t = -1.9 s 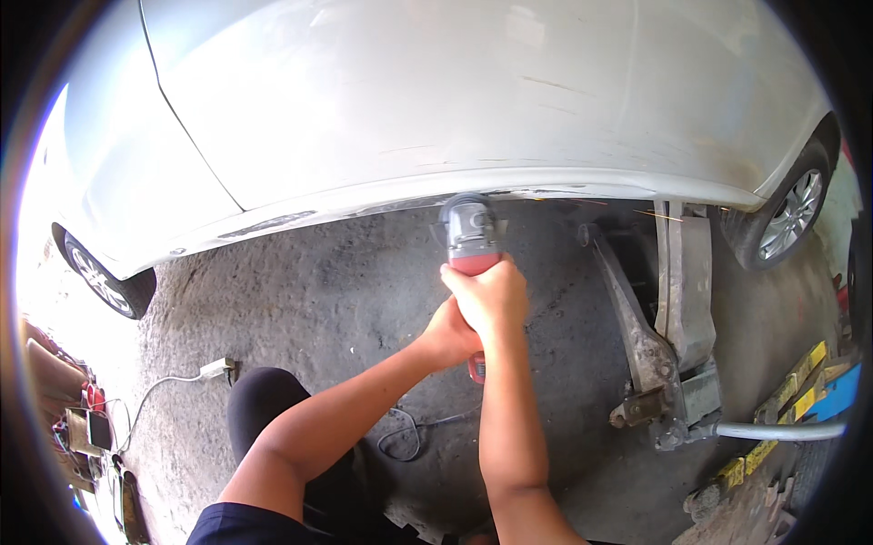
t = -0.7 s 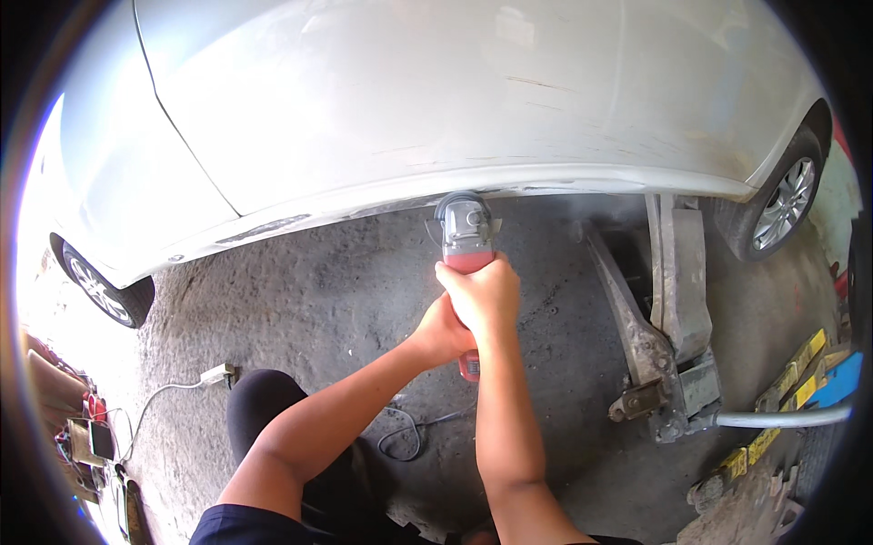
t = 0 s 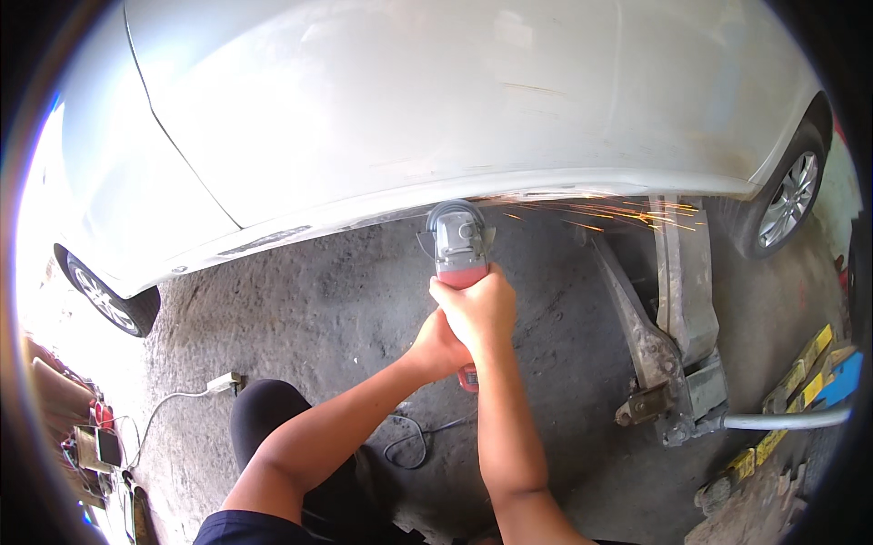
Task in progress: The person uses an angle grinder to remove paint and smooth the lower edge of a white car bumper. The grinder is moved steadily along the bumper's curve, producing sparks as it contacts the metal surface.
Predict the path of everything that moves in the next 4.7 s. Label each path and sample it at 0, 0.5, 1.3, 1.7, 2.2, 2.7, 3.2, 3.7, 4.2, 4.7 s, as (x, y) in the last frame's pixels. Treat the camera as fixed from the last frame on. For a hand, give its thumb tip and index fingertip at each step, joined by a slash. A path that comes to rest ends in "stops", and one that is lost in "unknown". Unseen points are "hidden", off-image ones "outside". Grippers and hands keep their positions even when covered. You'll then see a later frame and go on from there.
right hand: (435, 281)/(469, 278) (439, 282)/(472, 276) (434, 280)/(466, 274) (430, 276)/(462, 272) (442, 274)/(475, 274) (446, 271)/(478, 271) (444, 276)/(477, 275) (435, 282)/(469, 279) (443, 278)/(476, 275) (450, 270)/(483, 272)

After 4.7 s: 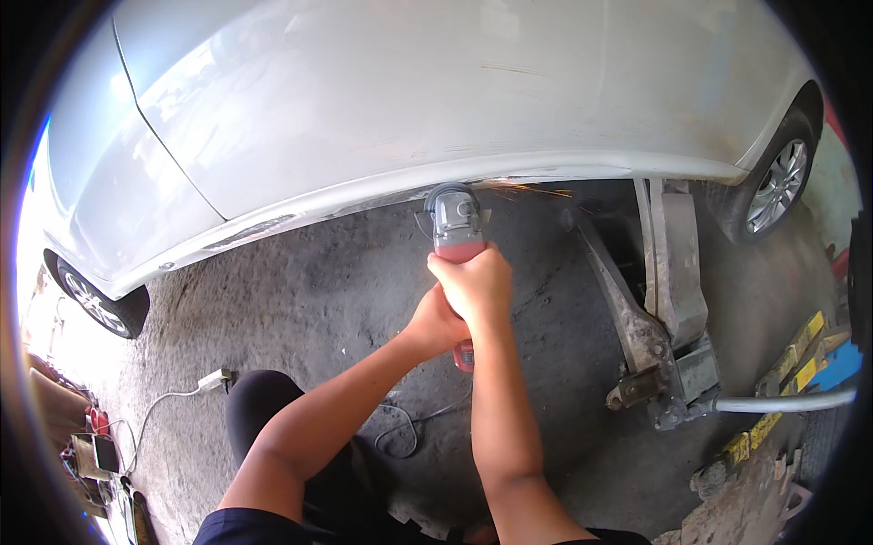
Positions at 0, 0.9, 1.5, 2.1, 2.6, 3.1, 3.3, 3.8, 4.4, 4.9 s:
red and grey angle grinder: (460, 251) (459, 251) (475, 246) (466, 250) (462, 254) (466, 252) (450, 260) (466, 247) (468, 261) (427, 269)
left hand: (494, 325)/(480, 290) (495, 328)/(480, 289) (505, 322)/(493, 284) (498, 327)/(485, 285) (499, 332)/(486, 285) (502, 328)/(490, 285) (487, 332)/(480, 290) (499, 326)/(485, 286) (495, 322)/(471, 280) (461, 315)/(443, 281)
right hand: (434, 255)/(467, 256) (432, 258)/(465, 257) (448, 253)/(478, 253) (437, 257)/(469, 255) (434, 262)/(470, 257) (437, 259)/(471, 257) (423, 267)/(458, 262) (437, 255)/(471, 254) (439, 264)/(467, 257) (403, 275)/(428, 263)

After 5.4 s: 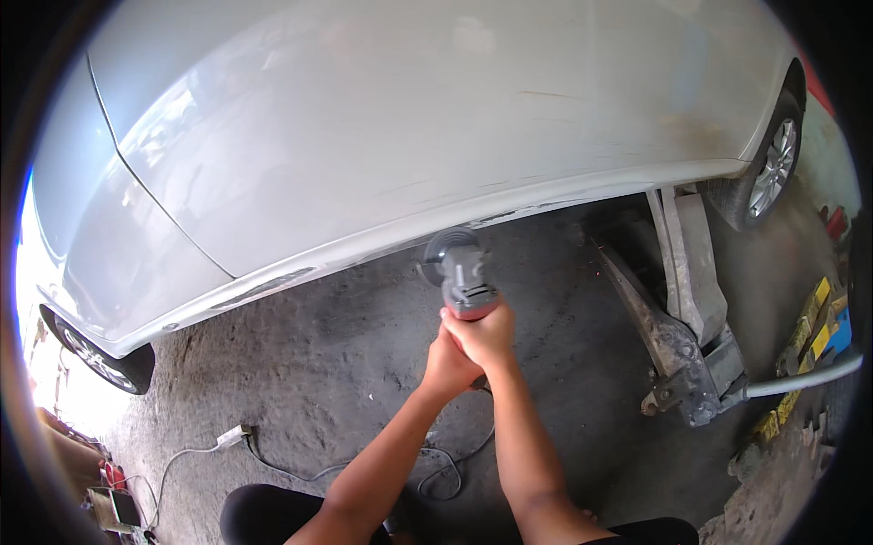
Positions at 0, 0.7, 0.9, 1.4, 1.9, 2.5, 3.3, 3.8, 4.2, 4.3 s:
red and grey angle grinder: (471, 304) (480, 301) (472, 304) (501, 294) (492, 296) (499, 294) (505, 294) (504, 290) (509, 290) (520, 286)
left hand: (497, 351)/(465, 316) (507, 343)/(474, 310) (510, 341)/(481, 309) (533, 343)/(514, 311) (538, 340)/(518, 310) (538, 339)/(521, 305) (534, 339)/(507, 304) (541, 339)/(513, 298) (550, 339)/(523, 299) (550, 342)/(525, 303)
right hand: (441, 310)/(464, 295) (454, 307)/(474, 291) (452, 312)/(472, 293) (474, 305)/(498, 287) (473, 309)/(497, 290) (480, 304)/(506, 287) (480, 301)/(503, 286) (483, 301)/(507, 287) (490, 303)/(514, 288) (497, 298)/(518, 284)

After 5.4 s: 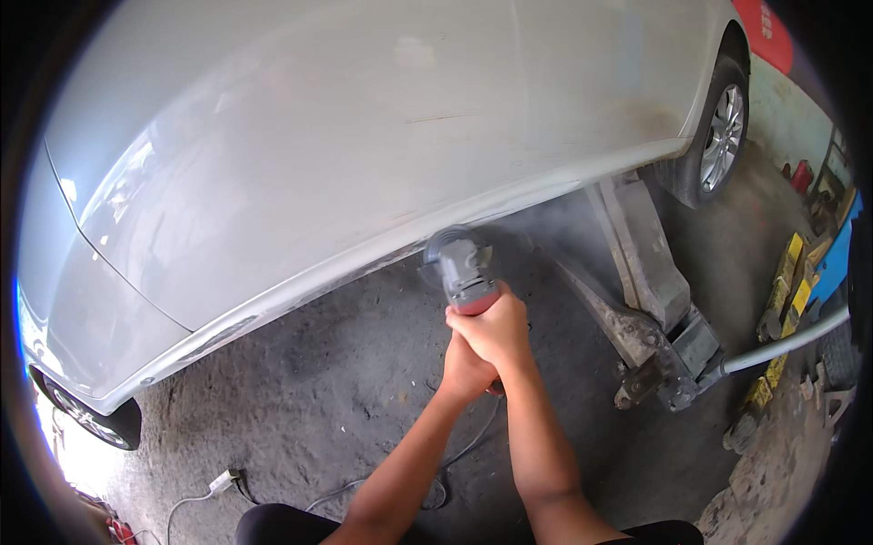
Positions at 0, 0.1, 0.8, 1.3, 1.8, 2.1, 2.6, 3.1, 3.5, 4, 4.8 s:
red and grey angle grinder: (475, 297) (457, 304) (543, 256) (447, 302) (486, 287) (469, 295) (447, 305) (467, 298) (456, 303) (459, 300) (479, 293)
left hand: (513, 346)/(485, 310) (509, 343)/(484, 312) (574, 326)/(542, 287) (511, 342)/(493, 315) (529, 336)/(503, 302) (507, 339)/(489, 312) (493, 350)/(476, 322) (517, 345)/(488, 309) (511, 342)/(490, 311) (512, 342)/(491, 312) (524, 340)/(501, 312)
right hand: (450, 310)/(475, 295) (439, 321)/(466, 299) (523, 262)/(539, 258) (436, 324)/(460, 302) (468, 303)/(492, 285) (445, 310)/(473, 293) (424, 320)/(453, 303) (447, 312)/(474, 294) (441, 319)/(467, 293) (442, 317)/(469, 295) (453, 304)/(479, 286)

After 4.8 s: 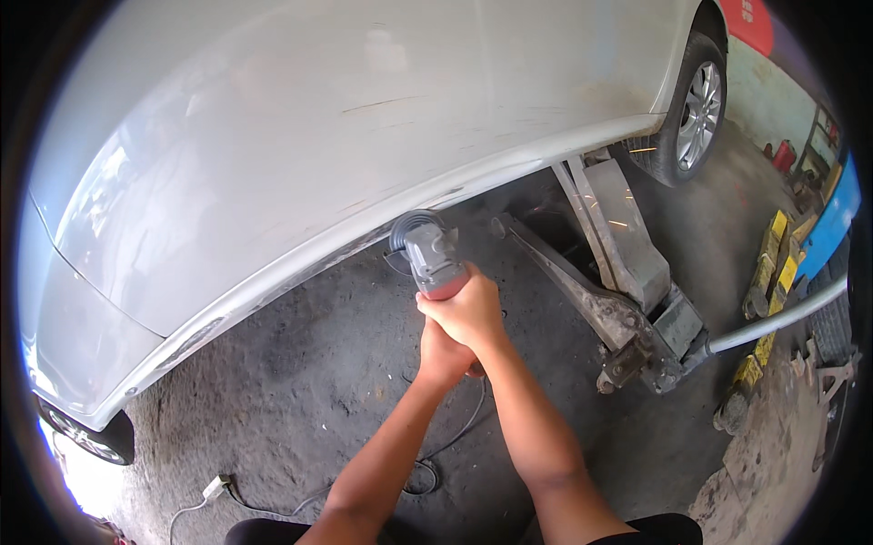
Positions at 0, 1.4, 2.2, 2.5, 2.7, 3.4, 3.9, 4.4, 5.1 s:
red and grey angle grinder: (443, 282) (441, 289) (429, 295) (419, 298) (424, 294) (464, 272) (447, 277) (455, 271) (454, 272)
left hand: (493, 328)/(469, 301) (490, 332)/(468, 305) (480, 324)/(451, 299) (461, 319)/(444, 296) (469, 325)/(447, 299) (519, 324)/(499, 295) (509, 321)/(488, 291) (513, 320)/(493, 289) (496, 326)/(466, 289)
right hand: (417, 295)/(444, 275) (414, 302)/(442, 284) (409, 311)/(431, 288) (403, 318)/(422, 289) (403, 314)/(423, 287) (444, 287)/(470, 270) (431, 297)/(457, 274) (439, 290)/(466, 268) (432, 285)/(454, 273)

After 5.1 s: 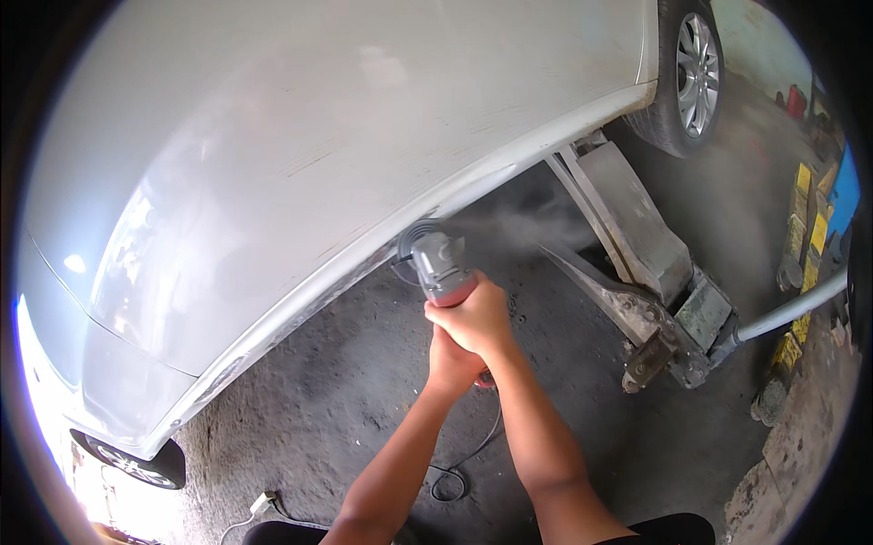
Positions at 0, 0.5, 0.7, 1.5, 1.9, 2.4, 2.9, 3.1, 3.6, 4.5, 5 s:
red and grey angle grinder: (450, 289) (447, 298) (450, 289) (469, 275) (473, 269) (471, 274) (454, 282) (474, 268) (474, 263) (450, 282) (476, 267)
left hand: (499, 337)/(468, 303) (493, 341)/(471, 312) (496, 342)/(467, 306) (510, 331)/(490, 298) (515, 324)/(496, 296) (517, 324)/(501, 294) (511, 328)/(493, 298) (520, 326)/(505, 294) (520, 333)/(504, 293) (515, 325)/(499, 293) (531, 319)/(515, 290)
right hand: (425, 307)/(450, 290) (424, 317)/(450, 297) (424, 306)/(450, 291) (444, 286)/(470, 273) (450, 282)/(477, 269) (451, 290)/(477, 276) (436, 301)/(466, 281) (450, 281)/(480, 270) (451, 276)/(481, 268) (440, 299)/(465, 283) (460, 282)/(484, 268)

